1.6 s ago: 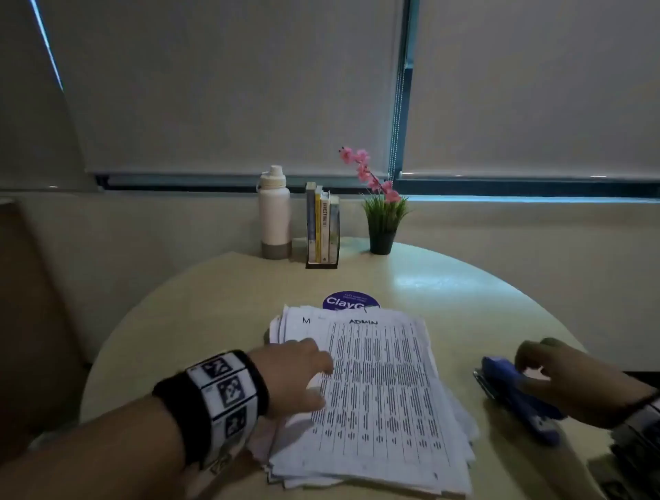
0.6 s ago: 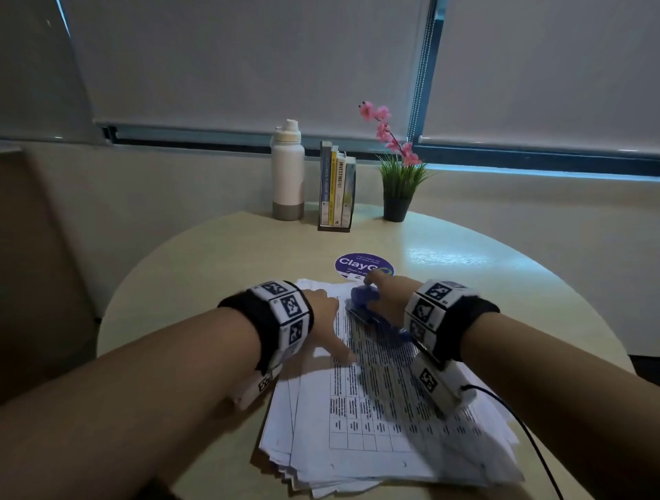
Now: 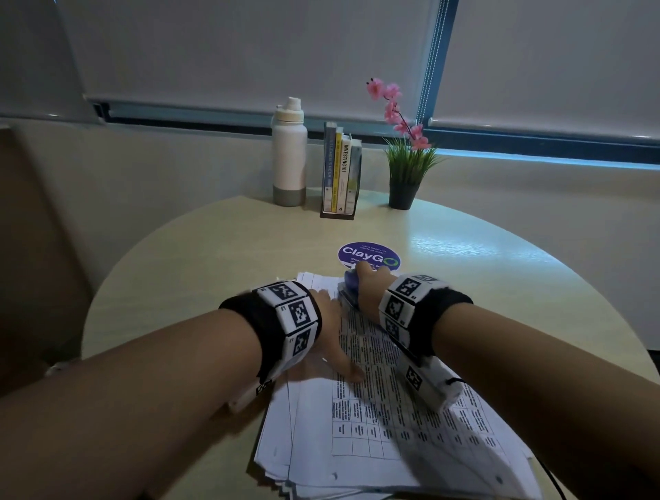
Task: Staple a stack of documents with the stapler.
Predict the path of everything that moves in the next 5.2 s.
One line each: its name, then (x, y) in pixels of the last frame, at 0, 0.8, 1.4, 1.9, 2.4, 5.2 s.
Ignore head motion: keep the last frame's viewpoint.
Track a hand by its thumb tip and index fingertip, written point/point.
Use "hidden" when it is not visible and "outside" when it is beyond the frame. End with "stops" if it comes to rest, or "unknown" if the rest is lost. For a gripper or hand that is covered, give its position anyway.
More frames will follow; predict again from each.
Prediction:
blue stapler: (353, 285) (440, 316) (426, 307) (399, 281) (448, 272) hidden
left hand: (361, 375)/(338, 315) (387, 374)/(352, 324) (411, 385)/(398, 304) (413, 387)/(395, 313) (432, 287)/(409, 258) unknown
right hand: (360, 291)/(364, 276) (437, 300)/(429, 286) (427, 296)/(420, 281) (401, 280)/(411, 268) (451, 283)/(442, 238) unknown

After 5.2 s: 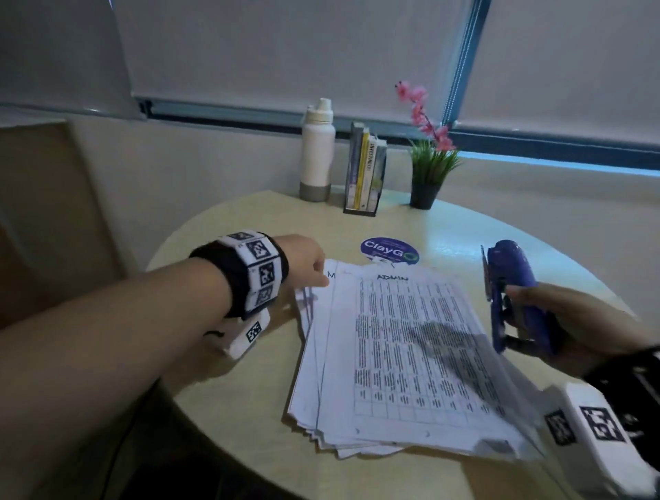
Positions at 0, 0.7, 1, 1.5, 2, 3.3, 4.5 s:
blue stapler: hidden (481, 307) (451, 321) (451, 321) (459, 320) (535, 221) (554, 220)
printed sheets marked ADMIN: (410, 348) (412, 346) (408, 350) (402, 350) (414, 340) (469, 234) (481, 216)

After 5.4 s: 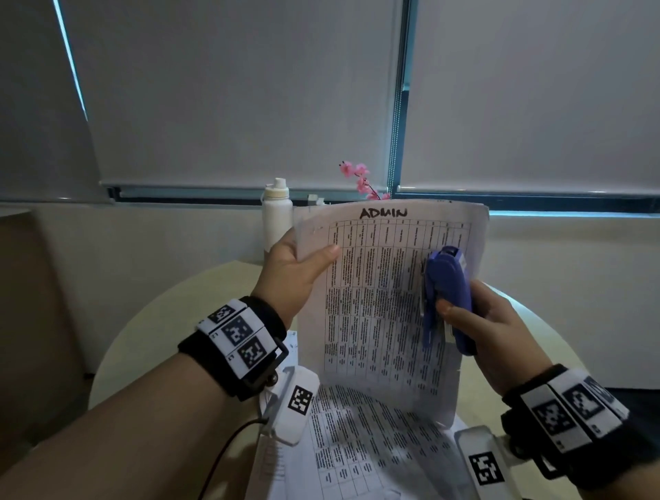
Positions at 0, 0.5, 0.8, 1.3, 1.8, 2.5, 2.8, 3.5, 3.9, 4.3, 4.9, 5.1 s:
blue stapler: (449, 299) (447, 305) (451, 305) (471, 362) (402, 360) (396, 365) (397, 363) (408, 311) (408, 297) (402, 297) (401, 298) (414, 299)
printed sheets marked ADMIN: (384, 304) (386, 308) (387, 309) (380, 391) (356, 440) (356, 448) (355, 448) (353, 454) (352, 467) (352, 471) stops
left hand: (335, 247)/(337, 231) (316, 222)/(324, 206) (321, 207)/(322, 186) (333, 310)/(337, 301) (352, 342)/(370, 330) (367, 332)/(370, 339) (368, 338)/(370, 338) (367, 328)/(361, 338) (374, 337)/(363, 338) (370, 347)/(360, 346) (370, 352)/(360, 346) (351, 379)/(353, 358)
right hand: (434, 306)/(428, 288) (436, 317)/(427, 290) (437, 307)/(425, 282) (447, 353)/(437, 359) (400, 365)/(386, 346) (394, 375)/(375, 348) (396, 371)/(377, 347) (400, 294)/(401, 297) (401, 269)/(394, 291) (394, 261)/(389, 287) (394, 263)/(391, 289) (418, 264)/(406, 286)

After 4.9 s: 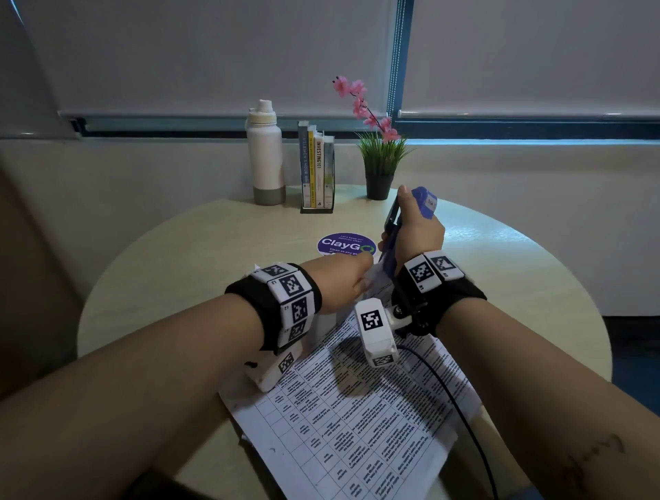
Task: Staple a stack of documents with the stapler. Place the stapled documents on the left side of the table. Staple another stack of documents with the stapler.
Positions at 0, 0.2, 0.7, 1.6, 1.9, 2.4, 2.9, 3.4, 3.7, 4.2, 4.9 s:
blue stapler: (404, 225) (418, 227) (462, 297) hidden hidden (511, 329) (395, 296) (366, 301) (346, 295) (430, 309) (403, 299)
printed sheets marked ADMIN: (351, 397) (350, 397) (371, 267) hidden hidden (183, 272) stops
left hand: (370, 283)/(359, 277) (350, 310)/(352, 290) (325, 235)/(332, 218) unknown
right hand: (398, 185)/(394, 216) (425, 186)/(410, 212) (447, 245)/(418, 272) unknown

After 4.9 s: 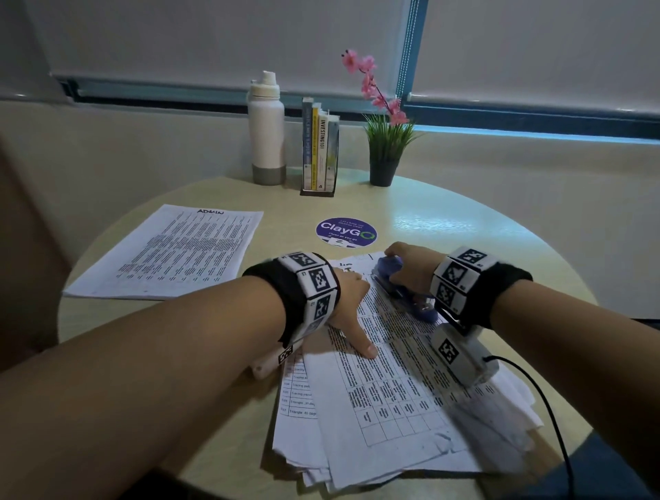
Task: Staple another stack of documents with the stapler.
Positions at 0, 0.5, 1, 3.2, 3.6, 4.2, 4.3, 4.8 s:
blue stapler: (402, 289) (408, 266) (415, 239) hidden hidden (452, 328) (453, 327) (467, 300)
printed sheets marked I.T.: (392, 361) (392, 361) (392, 361) (392, 361) (392, 361) (385, 345) (382, 342) (381, 318)
left hand: (376, 352)/(361, 291) (377, 351)/(365, 287) (388, 252)/(367, 229) unknown

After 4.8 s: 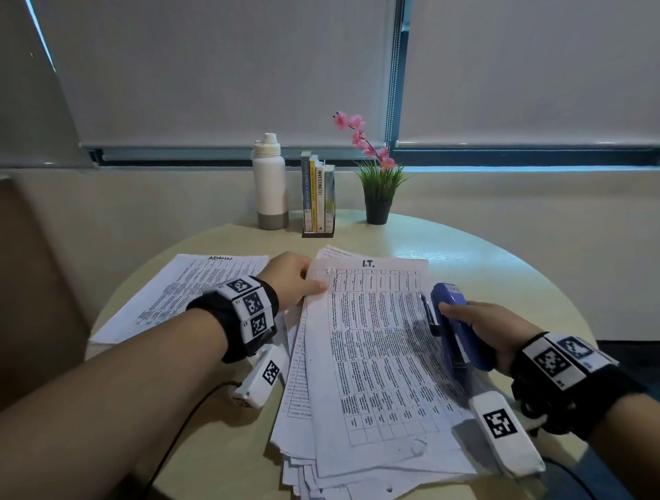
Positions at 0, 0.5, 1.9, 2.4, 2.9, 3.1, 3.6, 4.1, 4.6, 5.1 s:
blue stapler: (457, 330) (461, 312) (456, 255) (467, 217) (458, 214) (462, 210) (462, 208) (457, 224) (445, 252) (444, 341)
printed sheets marked I.T.: (376, 350) (368, 316) (381, 247) (381, 249) (375, 249) (374, 254) (379, 252) (380, 245) (380, 256) (364, 355)
left hand: (327, 285)/(327, 284) (319, 234)/(321, 234) (342, 214)/(341, 209) (340, 150)/(337, 95) (342, 149)/(345, 136) (338, 142)/(340, 123) (337, 145)/(337, 126) (337, 187)/(335, 176) (343, 218)/(338, 208) (355, 279)/(350, 258)
right hand: (438, 311)/(438, 320) (450, 293)/(442, 301) (447, 242)/(435, 227) (462, 205)/(440, 186) (446, 202)/(431, 189) (448, 200)/(435, 186) (447, 193)/(438, 177) (436, 215)/(432, 197) (434, 239)/(426, 231) (432, 313)/(422, 321)

